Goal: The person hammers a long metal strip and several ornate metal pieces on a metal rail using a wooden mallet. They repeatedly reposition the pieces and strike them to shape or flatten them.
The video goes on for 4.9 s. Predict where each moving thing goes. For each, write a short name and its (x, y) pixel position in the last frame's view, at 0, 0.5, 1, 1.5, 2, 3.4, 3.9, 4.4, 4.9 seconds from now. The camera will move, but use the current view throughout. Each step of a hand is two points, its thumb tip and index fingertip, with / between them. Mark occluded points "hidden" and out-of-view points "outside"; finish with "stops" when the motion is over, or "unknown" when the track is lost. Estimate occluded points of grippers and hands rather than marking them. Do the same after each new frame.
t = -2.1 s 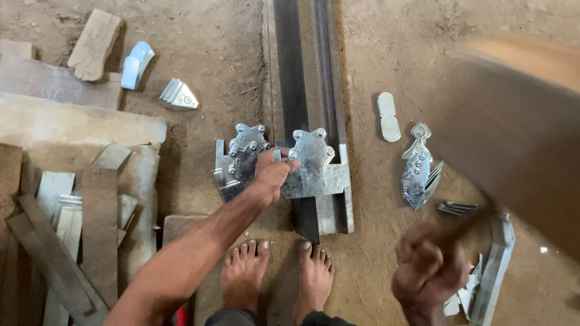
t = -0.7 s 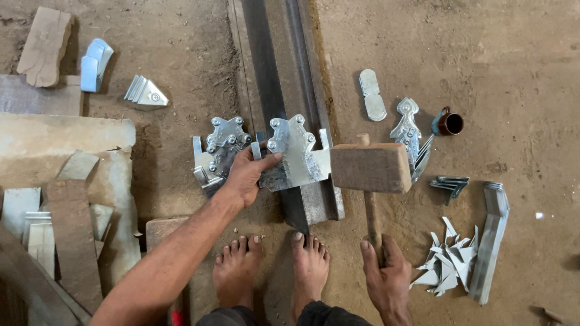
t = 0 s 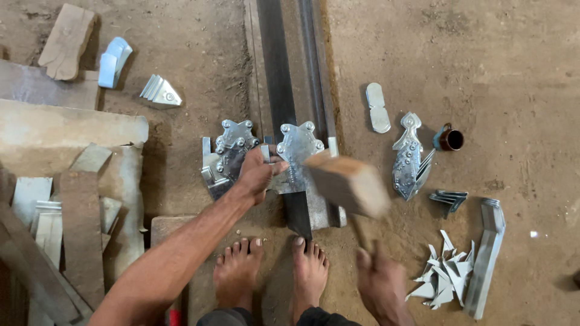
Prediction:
wooden mallet: (350, 188) (492, 288) (344, 177) (386, 216) (498, 202) (402, 259) (367, 250) (373, 245) (373, 245)
ornate metal plate with side tabs: (299, 161) (300, 163) (295, 161) (300, 162) (300, 162) (262, 107) (228, 77) stops
ornate metal plate with side tabs: (232, 165) (232, 165) (232, 165) (232, 165) (232, 165) (232, 165) (243, 166) (250, 196) (298, 171)
left hand: (285, 168)/(285, 157) (286, 165)/(283, 155) (285, 167)/(283, 156) (284, 167)/(282, 156) (285, 164)/(282, 153) (246, 110)/(246, 103) (241, 163)/(228, 132) (249, 197)/(249, 200) (281, 174)/(279, 162)
right hand: (366, 250)/(374, 253) (392, 269)/(388, 262) (363, 246)/(371, 245) (357, 238)/(368, 239) (399, 240)/(387, 245) (302, 248)/(308, 238) (334, 248)/(338, 243) (316, 225)/(325, 206) (322, 187)/(328, 174)

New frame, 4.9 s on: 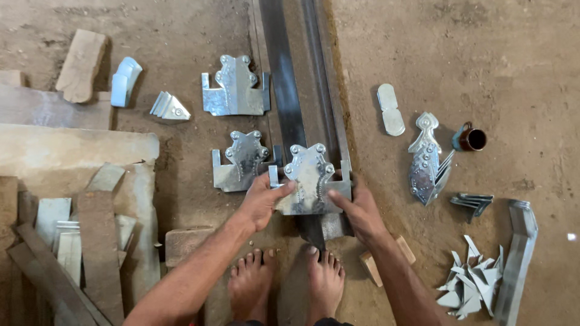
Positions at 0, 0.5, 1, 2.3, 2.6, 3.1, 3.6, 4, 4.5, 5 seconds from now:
wooden mallet: (390, 260) (391, 268) (403, 158) (390, 203) (391, 194) (536, 312) (365, 185) (514, 216) (350, 148) (535, 260)
ornate metal plate with side tabs: (310, 183) (310, 175) (312, 173) (309, 175) (310, 175) (311, 174) stops
left hand: (293, 184)/(290, 172) (299, 170)/(296, 163) (299, 167)/(294, 162) (296, 179)/(292, 164) (295, 180)/(292, 168) (295, 179)/(293, 167) (295, 179)/(291, 166) (294, 179)/(290, 167) stops
right hand: (336, 196)/(342, 181) (336, 272)/(347, 272) (404, 250)/(394, 256) (384, 267)/(378, 277) (394, 273)/(387, 279) outside/(420, 317) (379, 262)/(380, 264) (410, 263)/(399, 259) (374, 236)/(377, 246) (385, 226)/(393, 238)

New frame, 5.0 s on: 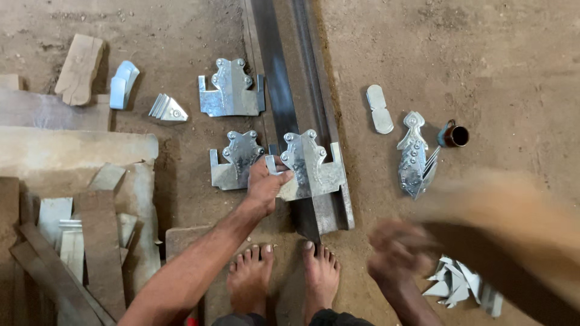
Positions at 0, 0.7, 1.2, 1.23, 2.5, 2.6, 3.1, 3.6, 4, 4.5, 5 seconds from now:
wooden mallet: (507, 240) (445, 245) (381, 252) (383, 252) (383, 252) (383, 252) (394, 242) (486, 188) (482, 197) (324, 136) (378, 184)
ornate metal plate with side tabs: (305, 168) (273, 133) (230, 92) stops
ornate metal plate with side tabs: (240, 163) (240, 163) (240, 163) (245, 161) (306, 187) (308, 184) (306, 173) stops
left hand: (290, 173)/(286, 162) (255, 137)/(252, 129) (249, 174)/(242, 132) (248, 176)/(241, 133) (295, 184)/(290, 178) (294, 182)/(290, 180) (295, 171)/(291, 166) (293, 171)/(291, 165) (296, 168)/(292, 162) (296, 167)/(293, 160) (294, 173)/(288, 161)
right hand: (375, 218)/(384, 229) (322, 247)/(331, 245) (335, 253)/(338, 246) (347, 253)/(350, 246) (341, 193)/(337, 184) (365, 214)/(371, 205) (406, 287)/(413, 285) (428, 245)/(410, 244) (411, 239)/(395, 232) (368, 212)/(372, 214) (377, 249)/(378, 255)

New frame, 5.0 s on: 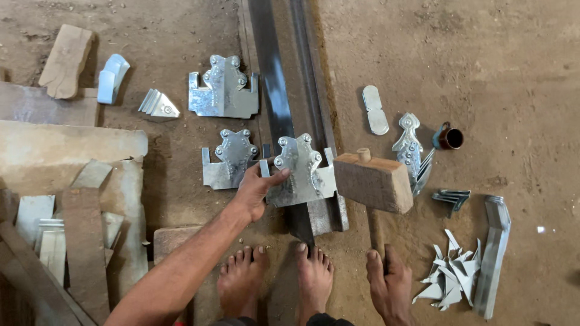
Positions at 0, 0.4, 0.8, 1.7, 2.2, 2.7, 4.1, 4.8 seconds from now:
wooden mallet: (372, 186) (364, 192) (366, 194) (445, 305) (355, 172) (427, 257) (413, 259) (381, 261)
ornate metal plate with side tabs: (298, 173) (297, 173) (298, 175) (299, 173) (296, 172) (298, 174) (261, 128) (220, 88)
left hand: (288, 174)/(282, 161) (287, 180)/(282, 165) (286, 178)/(280, 165) (284, 180)/(280, 168) (283, 181)/(278, 168) (284, 179)/(278, 166) (246, 134)/(242, 121) (231, 161)/(227, 133)
right hand: (371, 252)/(372, 258) (367, 257)/(369, 261) (368, 260)/(369, 267) (389, 269)/(382, 265) (374, 253)/(373, 254) (397, 248)/(386, 238) (303, 254)/(312, 247) (371, 258)/(375, 252)

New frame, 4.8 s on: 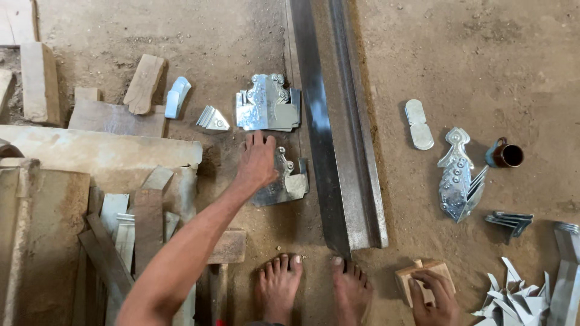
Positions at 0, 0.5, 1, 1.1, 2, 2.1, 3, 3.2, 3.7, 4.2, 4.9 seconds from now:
wooden mallet: (426, 283) (426, 283) (426, 283) (427, 285) (563, 235) (352, 150) (427, 210) (416, 211) (538, 238) outside (514, 320)
ornate metal plate with side tabs: (279, 179) (344, 210) (340, 187) stops
left hand: (275, 172)/(272, 147) (328, 194)/(320, 173) (326, 186)/(324, 180) (327, 184)/(324, 180) (329, 181)/(327, 174) (329, 181)/(327, 173) (328, 186)/(321, 174) (328, 190)/(321, 174) (325, 190)/(324, 178) stops
right hand: (415, 282)/(419, 275) (363, 208)/(359, 206) (422, 293)/(437, 286) (357, 278)/(365, 272) (420, 244)/(422, 249) (405, 228)/(409, 231) (418, 279)/(411, 286) (416, 284)/(410, 290) (466, 313)/(453, 313) (444, 309)/(440, 302) (423, 291)/(427, 291)

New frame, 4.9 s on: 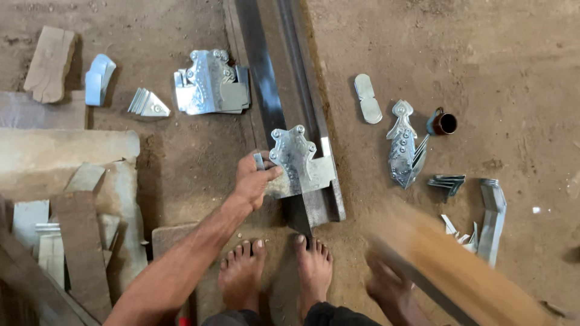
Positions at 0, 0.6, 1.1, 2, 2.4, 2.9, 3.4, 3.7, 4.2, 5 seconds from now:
wooden mallet: (449, 267) (502, 271) (369, 122) (422, 225) (387, 257) stops
ornate metal plate with side tabs: (295, 165) (295, 165) (295, 163) (263, 128) (215, 85) (217, 96) (229, 134) (233, 134) (238, 166) (263, 181)
left hand: (280, 170)/(274, 160) (279, 169)/(275, 159) (280, 169)/(275, 157) (244, 132)/(238, 117) (195, 76)/(171, 32) (220, 90)/(213, 79) (193, 133)/(193, 119) (211, 124)/(189, 110) (206, 159)/(199, 146) (247, 184)/(243, 174)
right hand: (376, 255)/(379, 254) (385, 240)/(381, 237) (366, 216)/(374, 210) (357, 238)/(363, 232) (300, 246)/(307, 239) (298, 248)/(305, 242) (295, 247)/(303, 242) (348, 263)/(356, 256) (387, 280)/(396, 277) (305, 200)/(307, 192)

